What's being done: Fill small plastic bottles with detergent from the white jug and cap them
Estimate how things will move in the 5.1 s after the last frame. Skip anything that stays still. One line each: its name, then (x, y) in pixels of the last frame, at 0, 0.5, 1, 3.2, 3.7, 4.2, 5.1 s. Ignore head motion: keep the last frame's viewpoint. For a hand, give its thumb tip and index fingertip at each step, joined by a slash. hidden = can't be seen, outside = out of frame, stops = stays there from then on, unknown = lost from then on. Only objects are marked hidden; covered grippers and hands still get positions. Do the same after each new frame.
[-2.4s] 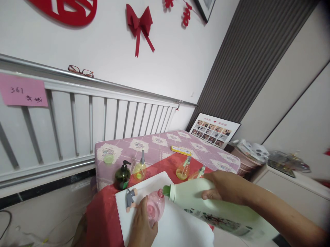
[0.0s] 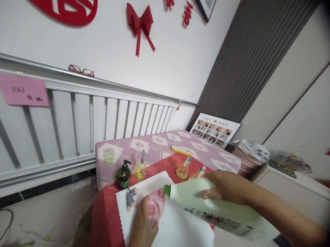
white detergent jug: (219, 207) (219, 207) (219, 207) (218, 207) (218, 207) (207, 199) (194, 190)

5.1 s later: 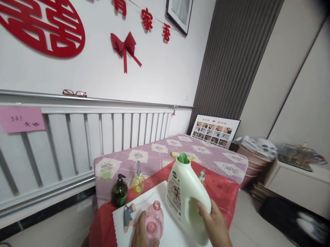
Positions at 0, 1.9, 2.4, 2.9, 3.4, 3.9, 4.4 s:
grey spray head with pink nozzle: (128, 215) (119, 215) (136, 222) (165, 235) (184, 177) (163, 194) (162, 194)
left hand: (151, 243)/(142, 213) (124, 212)/(119, 210) unknown

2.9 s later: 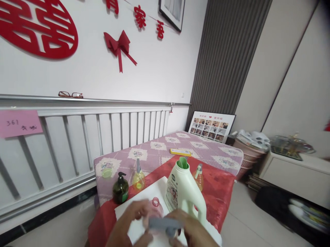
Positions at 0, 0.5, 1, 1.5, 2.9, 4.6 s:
pink plastic bottle: (155, 210) (154, 216) (154, 219) (155, 219) (153, 223) (152, 220)
grey spray head with pink nozzle: (165, 225) (181, 171) (163, 189) (162, 189) (158, 196) (159, 199)
right hand: (169, 233)/(162, 222) (172, 177)/(173, 172) (157, 196)/(157, 192) (156, 197)/(155, 195) (154, 205)/(153, 197) (152, 205)/(152, 202)

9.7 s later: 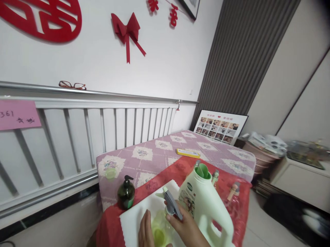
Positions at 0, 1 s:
yellow plastic bottle: (160, 230) (163, 241)
grey spray head with green nozzle: (172, 204) (174, 220)
left hand: (164, 240)/(148, 214) outside/(156, 220)
right hand: (167, 213)/(163, 205) (170, 229)/(164, 220)

